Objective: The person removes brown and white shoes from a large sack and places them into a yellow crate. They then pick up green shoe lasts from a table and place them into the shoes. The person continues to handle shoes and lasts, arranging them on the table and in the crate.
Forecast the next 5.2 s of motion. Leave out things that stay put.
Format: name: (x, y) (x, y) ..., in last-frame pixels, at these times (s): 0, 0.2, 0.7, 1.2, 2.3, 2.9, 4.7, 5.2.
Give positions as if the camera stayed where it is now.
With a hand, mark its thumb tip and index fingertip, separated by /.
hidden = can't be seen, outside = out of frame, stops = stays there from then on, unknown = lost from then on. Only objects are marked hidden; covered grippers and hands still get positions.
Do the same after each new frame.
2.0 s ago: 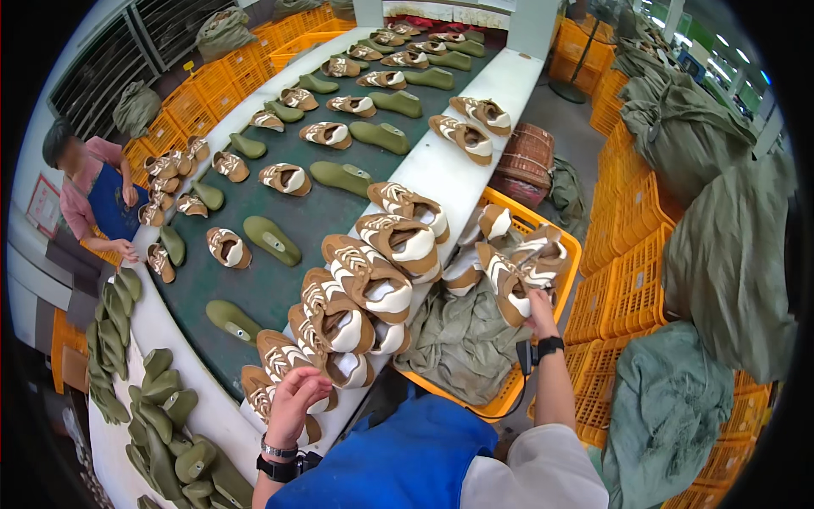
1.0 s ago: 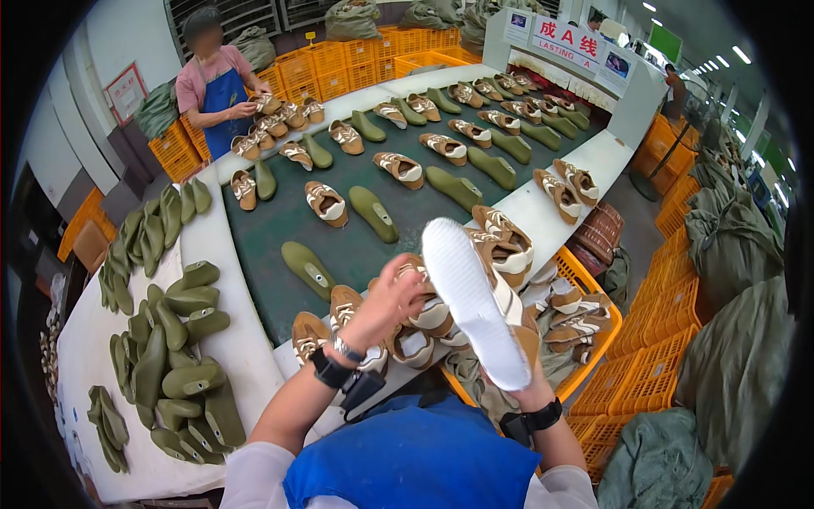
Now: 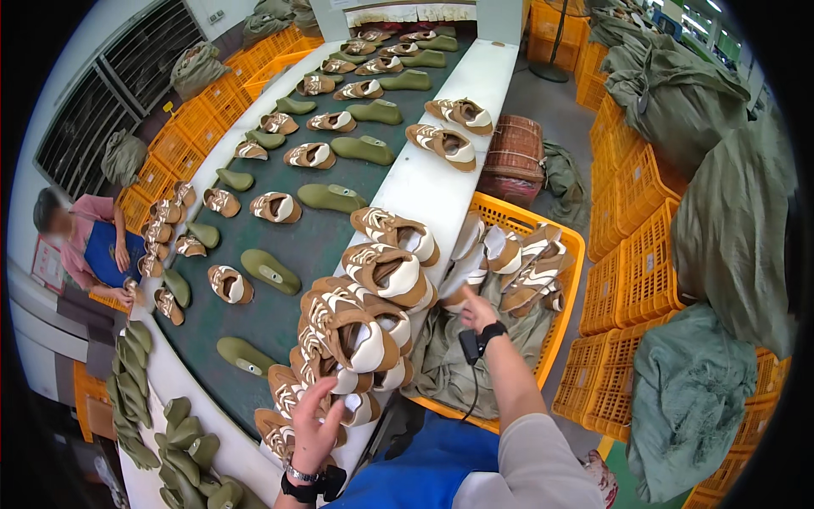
brown and white shoe: (463, 277) (467, 299) (302, 336) (240, 378) (254, 319) (185, 359) (249, 329) (216, 385)
brown and white shoe: (502, 249) (502, 249) (502, 249) (498, 255) (295, 403) (209, 411) (221, 355) (222, 442)
brown and white shoe: (537, 248) (537, 248) (537, 248) (537, 248) (537, 248) (529, 257) (263, 416) (189, 473)
brown and white shoe: (534, 286) (534, 286) (534, 286) (534, 286) (534, 286) (534, 286) (534, 286) (514, 276)
left hand: (342, 405)/(335, 383) (369, 417)/(367, 395) (315, 392)/(283, 355) (246, 417)/(224, 392) (300, 421)/(284, 390) (192, 426)/(202, 406) (244, 444)/(239, 413) (207, 475)/(201, 450)
right hand: (464, 290)/(463, 299) (466, 300)/(470, 310) (459, 302)/(448, 301) (499, 289)/(509, 282) (346, 466)/(317, 451) (541, 280)/(542, 281) (426, 369)/(416, 339) (537, 278)/(530, 279)

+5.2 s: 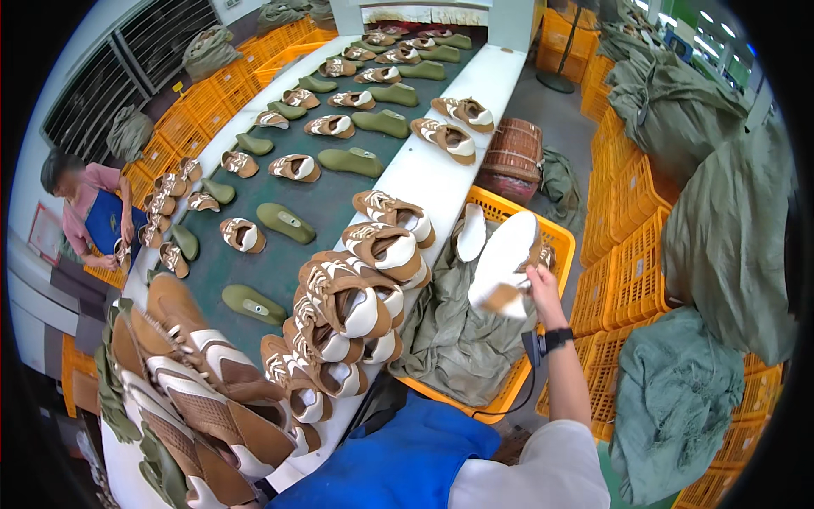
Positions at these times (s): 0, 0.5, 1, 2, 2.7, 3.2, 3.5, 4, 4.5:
brown and white shoe: (210, 344) (330, 316) (246, 360) (148, 386) (157, 354) (157, 354) (157, 354) hidden hidden
brown and white shoe: (210, 401) (300, 374) (215, 397) (132, 378) (141, 358) (141, 358) (141, 358) hidden hidden
brown and white shoe: (172, 433) (245, 389) (174, 420) (113, 372) (134, 364) (134, 364) (134, 364) hidden hidden
brown and white shoe: (505, 263) (409, 424) (307, 420) (296, 381) (284, 388) (300, 372) stops
brown and white shoe: (471, 232) (471, 232) (471, 232) (471, 232) (471, 232) (471, 232) (471, 232) (476, 232) (450, 324)
brown and white shoe: (278, 417) (278, 417) (278, 417) (278, 417) (278, 417) (277, 411) (280, 415) (285, 389) (279, 399)
left hand: (190, 433)/(187, 409) (240, 420)/(254, 391) (199, 426)/(202, 401) (110, 384)/(114, 377) (137, 368)/(138, 362) (286, 431)/(274, 405) (270, 419)/(263, 402) (275, 406)/(274, 387) (383, 353)/(405, 345)
right hand: (527, 267)/(520, 268) (360, 380)/(353, 372) (353, 424)/(344, 411) (334, 439)/(323, 429) (293, 418)/(288, 408) (319, 423)/(309, 418) (448, 282)/(443, 276) (473, 266)/(474, 262) (503, 276)/(499, 270)

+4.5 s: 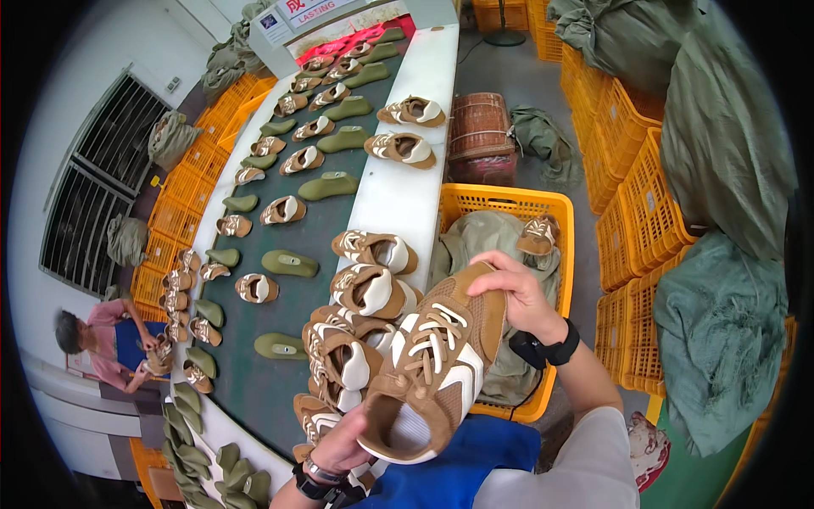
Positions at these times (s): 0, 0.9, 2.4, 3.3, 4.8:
brown and white shoe: (432, 363) (258, 449) (329, 481) stops
brown and white shoe: (538, 235) (517, 235) (336, 460) stops
brown and white shoe: (320, 437) (329, 418) stops
green shoe last: hidden hidden hidden outside (264, 412)
green shoe last: hidden hidden outside outside (273, 359)
left hand: (362, 414)/(398, 389) (271, 486)/(268, 477) outside outside (277, 416)/(269, 409)
right hand: (477, 295)/(467, 292) (583, 212)/(569, 212) outside/(219, 508) outside/(282, 508) (292, 369)/(293, 352)

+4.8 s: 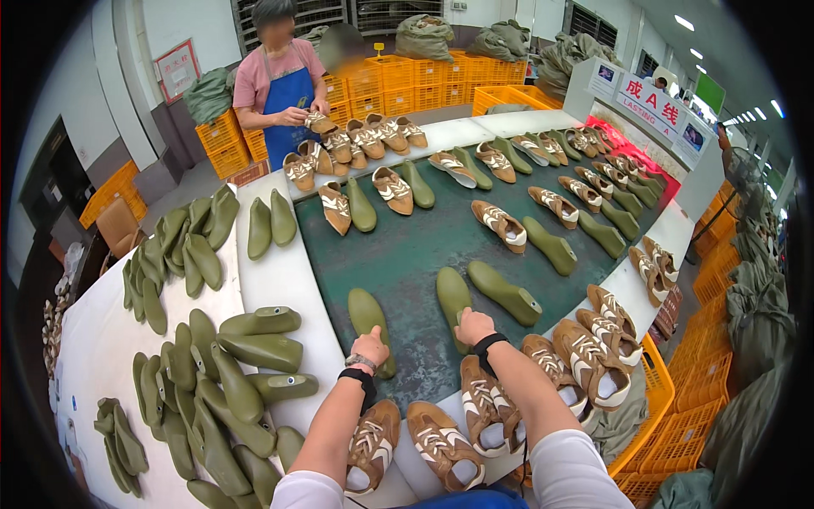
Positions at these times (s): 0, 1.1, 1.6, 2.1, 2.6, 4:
brown and white shoe: (502, 401) (514, 397) (521, 346) (453, 251) stops
green shoe last: (370, 328) (361, 350) (362, 352) (366, 357) (367, 355) (374, 353)
green shoe last: (455, 305) (422, 317) (422, 317) (422, 317) (422, 314) (439, 302)
left hand: (385, 347)/(376, 330) (378, 370)/(366, 352) (380, 373)/(369, 354) (389, 381)/(374, 361) (391, 379)/(377, 359) (396, 374)/(381, 355)
right hand: (455, 329)/(469, 316) (521, 443)/(517, 428) (560, 372)/(560, 359) (456, 275)/(455, 266) (432, 327)/(428, 305) (457, 321)/(454, 313)

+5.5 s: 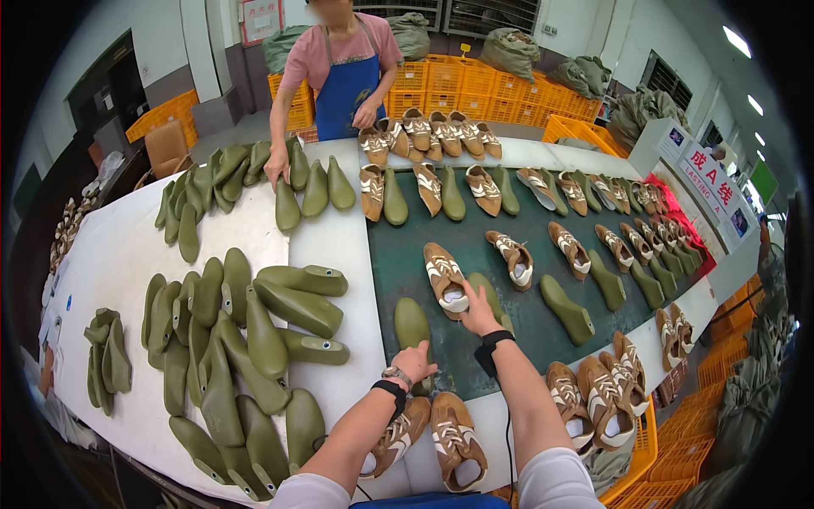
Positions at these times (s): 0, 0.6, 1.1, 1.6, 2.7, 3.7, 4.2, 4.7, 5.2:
brown and white shoe: (398, 435) (392, 434) (451, 450) (463, 451) (463, 451) (463, 451) (463, 451) hidden hidden
brown and white shoe: (458, 440) (453, 438) (488, 437) (502, 443) (502, 443) (502, 443) (502, 443) hidden hidden
brown and white shoe: (446, 280) (461, 290) (461, 290) (461, 290) (461, 290) (461, 290) (461, 290) (461, 290) hidden
green shoe last: (412, 333) (431, 356) (431, 356) (431, 356) (431, 356) (431, 356) (431, 356) (431, 356) hidden
green shoe last: (304, 430) (304, 430) (304, 430) (304, 430) (313, 433) (371, 452) (384, 425) (366, 440) hidden
green shoe last: (263, 443) (263, 443) (263, 443) (263, 443) (263, 457) (315, 482) (348, 458) (322, 462) hidden
green shoe last: hidden hidden hidden hidden (223, 460) (262, 472) (316, 459) (303, 471) hidden
left hand: (434, 368)/(422, 348) (373, 452)/(377, 420) (428, 470)/(421, 435) (408, 467)/(412, 444) (283, 478)/(255, 459) (306, 487)/(276, 476) (346, 468)/(307, 452) (142, 433)/(141, 419) (108, 389)/(93, 383)
right hand: (459, 312)/(461, 282) (466, 470)/(475, 438) (506, 454)/(509, 438) (554, 453)/(558, 442) (305, 481)/(301, 458) (364, 497)/(364, 481) (382, 462)/(381, 442) (377, 488)/(367, 463) (93, 308)/(95, 302)

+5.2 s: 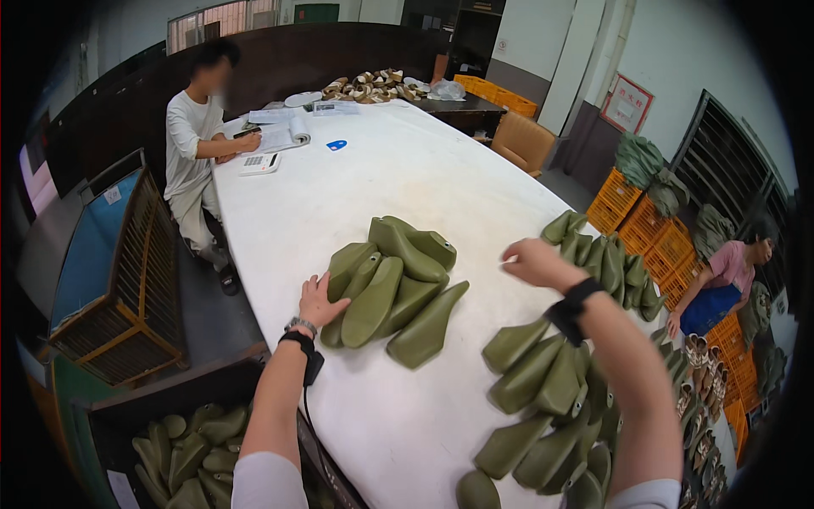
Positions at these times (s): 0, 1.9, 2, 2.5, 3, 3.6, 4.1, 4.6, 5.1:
green shoe last: (343, 270) (466, 433) (464, 428) (458, 425) stops
green shoe last: (371, 302) (371, 302) (383, 305) (364, 318) (496, 418) stops
green shoe last: (350, 295) (350, 295) (350, 295) (350, 295) (356, 304) (365, 294) (415, 334) (448, 337) (445, 354)
green shoe last: (410, 302) (410, 302) (410, 302) (410, 302) (410, 302) (423, 298) (626, 297) (623, 346) (623, 346)
green shoe last: (422, 242) (422, 242) (422, 242) (422, 242) (422, 242) (422, 242) (422, 242) (415, 242) (466, 293)
left hand: (343, 300)/(325, 269) (395, 391)/(417, 374) (381, 368)/(396, 336) (328, 320)/(334, 331) (365, 317)/(351, 296) (370, 303)/(354, 273) (426, 338)/(415, 321) (433, 368)/(428, 338) (433, 367)/(426, 336)
right hand: (506, 270)/(507, 263) (498, 439)/(488, 402) (493, 454)/(488, 424) (505, 410)/(503, 380) (467, 377)/(466, 364) (412, 333)/(402, 323) (628, 284)/(634, 274) (440, 256)/(448, 246) (485, 290)/(480, 301)

